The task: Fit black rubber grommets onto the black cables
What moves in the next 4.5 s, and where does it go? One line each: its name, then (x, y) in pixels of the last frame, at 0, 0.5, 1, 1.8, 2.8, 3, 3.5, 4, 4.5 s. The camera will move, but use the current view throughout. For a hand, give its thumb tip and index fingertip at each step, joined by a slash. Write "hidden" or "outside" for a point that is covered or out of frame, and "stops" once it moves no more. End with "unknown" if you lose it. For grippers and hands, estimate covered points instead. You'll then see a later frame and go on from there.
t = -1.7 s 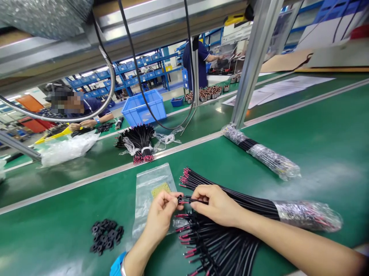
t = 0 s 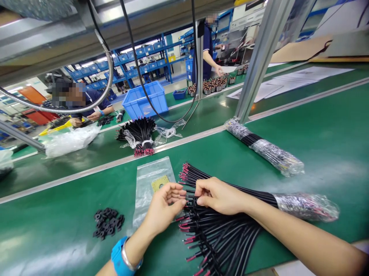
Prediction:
black rubber grommet: hidden hidden hidden (129, 208) (176, 186) (179, 187) (187, 190) (194, 195) (195, 196)
left hand: (187, 202)/(183, 189) (192, 206)/(188, 193) (103, 229)/(104, 226) (128, 207)/(131, 207) (173, 181)/(172, 188) (177, 182)/(174, 190) (191, 195)/(183, 187) (199, 200)/(194, 194) (201, 199)/(196, 195)
right hand: (200, 201)/(203, 201) (199, 200)/(200, 200) (196, 202)/(192, 195) (195, 195)/(191, 195) (195, 192)/(196, 196) (195, 191)/(196, 196) (201, 195)/(201, 196) (199, 193)/(198, 200) (198, 194)/(200, 202)

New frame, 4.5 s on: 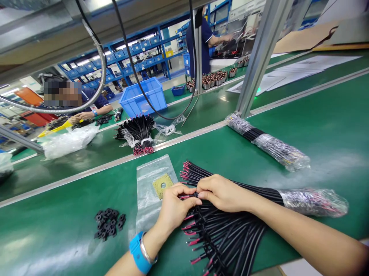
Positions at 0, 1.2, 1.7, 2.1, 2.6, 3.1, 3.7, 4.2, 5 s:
black rubber grommet: hidden hidden hidden (124, 205) (166, 184) (180, 188) (189, 194) (194, 198) (195, 204)
black cable with red wire tips: hidden (196, 195) (200, 193) (201, 193) (201, 192) (203, 192) (203, 195) (201, 197) (200, 201)
left hand: (203, 198)/(198, 194) (140, 202)/(144, 195) (121, 225)/(124, 217) (126, 207)/(124, 206) (163, 187)/(166, 184) (178, 187)/(173, 181) (191, 202)/(180, 185) (200, 206)/(194, 201) (196, 211)/(192, 196)
right hand: (200, 193)/(201, 201) (201, 194)/(202, 196) (196, 193)/(199, 193) (196, 194)/(198, 198) (197, 191)/(194, 193) (198, 196)/(202, 197) (200, 198)/(203, 198) (201, 200)/(203, 201) (202, 203)/(202, 201)

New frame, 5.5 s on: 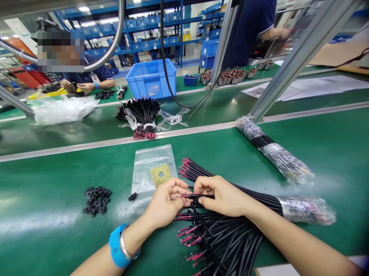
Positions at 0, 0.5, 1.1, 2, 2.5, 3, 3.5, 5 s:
black rubber grommet: (133, 197) (139, 188) (148, 176) (170, 180) (183, 183) (192, 189) (196, 194) hidden
left hand: (189, 202)/(186, 189) (153, 200)/(160, 193) (144, 178)/(153, 174) (168, 178)/(175, 169) (179, 184)/(174, 174) (192, 194)/(188, 187) (201, 198)/(195, 185) (103, 188)/(107, 182)
right hand: (203, 200)/(199, 198) (199, 194)/(195, 193) (197, 194)/(192, 192) (198, 190)/(195, 191) (198, 189)/(196, 191) (202, 193)/(202, 197) (201, 194)/(201, 200) (196, 189)/(193, 186)

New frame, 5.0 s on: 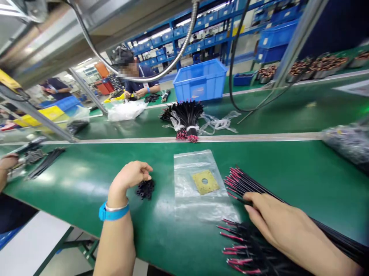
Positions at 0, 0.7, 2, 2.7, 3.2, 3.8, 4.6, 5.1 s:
black rubber grommet: hidden (179, 168) (230, 192) (240, 199) (248, 212) (248, 214) hidden hidden
black cable with red wire tips: (248, 202) (255, 206) (261, 207) (264, 209) (254, 213) (254, 214) hidden hidden
left hand: (151, 177)/(153, 172) (179, 169)/(181, 166) (234, 196)/(222, 193) (247, 209)/(236, 197) (255, 221)/(248, 215) (241, 211)/(241, 201) (247, 235)/(254, 224) (248, 236)/(254, 224)
right hand: (251, 206)/(245, 201) (252, 204)/(246, 205) (258, 205)/(257, 211) (263, 210)/(262, 214) (257, 215)/(258, 223) (254, 215)/(256, 222) (260, 207)/(256, 199) (259, 205)/(259, 206)

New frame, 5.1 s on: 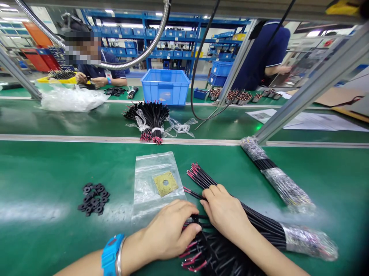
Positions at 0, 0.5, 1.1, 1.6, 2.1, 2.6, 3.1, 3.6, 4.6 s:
black rubber grommet: hidden hidden hidden (154, 178) (180, 183) (192, 189) (198, 199) (200, 202) (204, 208)
black cable with red wire tips: (201, 198) (205, 196) (205, 200) (214, 200) (216, 201) (213, 200) (214, 205) (208, 204) (208, 207)
left hand: (198, 229)/(203, 217) (124, 172)/(127, 170) (102, 197)/(107, 195) (151, 180)/(152, 178) (177, 186)/(182, 180) (193, 191)/(185, 181) (205, 207)/(197, 196) (207, 211)/(201, 204) (198, 213)/(197, 198)
right hand: (206, 199)/(206, 200) (205, 198)/(205, 200) (200, 201)/(203, 202) (206, 196)/(211, 203) (210, 200)/(213, 202) (208, 200)/(211, 204) (215, 210)/(218, 208) (211, 208)/(213, 210) (208, 207)/(211, 208)

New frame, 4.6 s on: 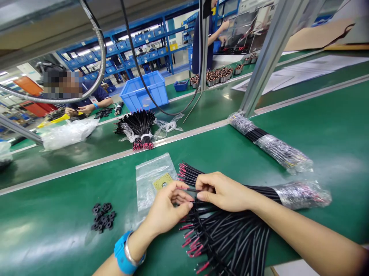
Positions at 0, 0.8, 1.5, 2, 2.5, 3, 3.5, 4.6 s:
black rubber grommet: hidden hidden (132, 205) (166, 182) (174, 186) (177, 189) (186, 197) hidden
black cable with red wire tips: hidden (201, 192) (200, 189) (200, 177) (201, 190) (201, 192) (195, 196) hidden
left hand: (191, 205)/(188, 191) (111, 228)/(115, 217) (131, 209)/(129, 204) (163, 186)/(164, 180) (173, 187)/(171, 178) (178, 192)/(168, 181) (193, 204)/(186, 196) (181, 218)/(188, 218)
right hand: (199, 196)/(202, 197) (196, 193)/(192, 188) (195, 190)/(192, 191) (198, 177)/(198, 180) (196, 190)/(197, 193) (197, 192)/(196, 197) (200, 195)/(200, 201) (199, 189)/(197, 191)

